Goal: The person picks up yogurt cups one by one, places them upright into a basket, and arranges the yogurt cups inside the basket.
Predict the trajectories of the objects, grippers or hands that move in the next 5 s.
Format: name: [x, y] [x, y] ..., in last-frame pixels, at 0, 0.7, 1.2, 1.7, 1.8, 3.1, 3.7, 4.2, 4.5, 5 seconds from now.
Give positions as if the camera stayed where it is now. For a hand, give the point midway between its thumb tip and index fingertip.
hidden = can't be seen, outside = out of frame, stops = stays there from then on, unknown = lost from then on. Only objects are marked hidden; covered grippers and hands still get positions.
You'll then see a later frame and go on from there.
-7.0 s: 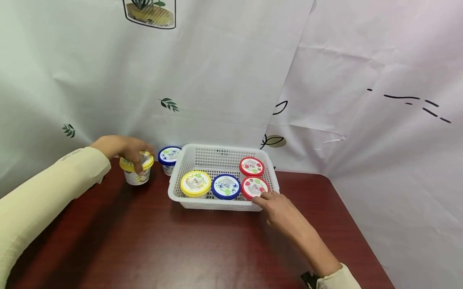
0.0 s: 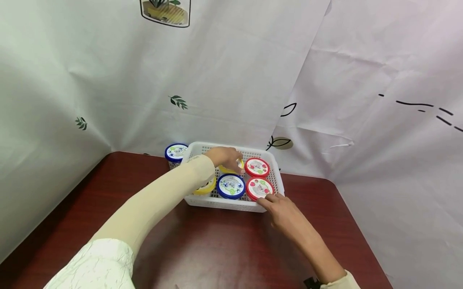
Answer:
left hand: [239, 166] [231, 164] [222, 162] [211, 155] [207, 153] [177, 151] [177, 154] [176, 156] [174, 159] [173, 160]

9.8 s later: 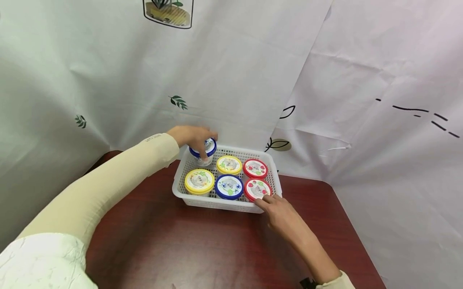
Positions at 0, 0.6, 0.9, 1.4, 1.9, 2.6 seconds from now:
yogurt cup with blue lid: [203, 152] [203, 158] [203, 158] [203, 159] [205, 161] [206, 162]
left hand: [209, 150] [209, 155] [209, 156] [209, 157] [211, 161] [210, 161]

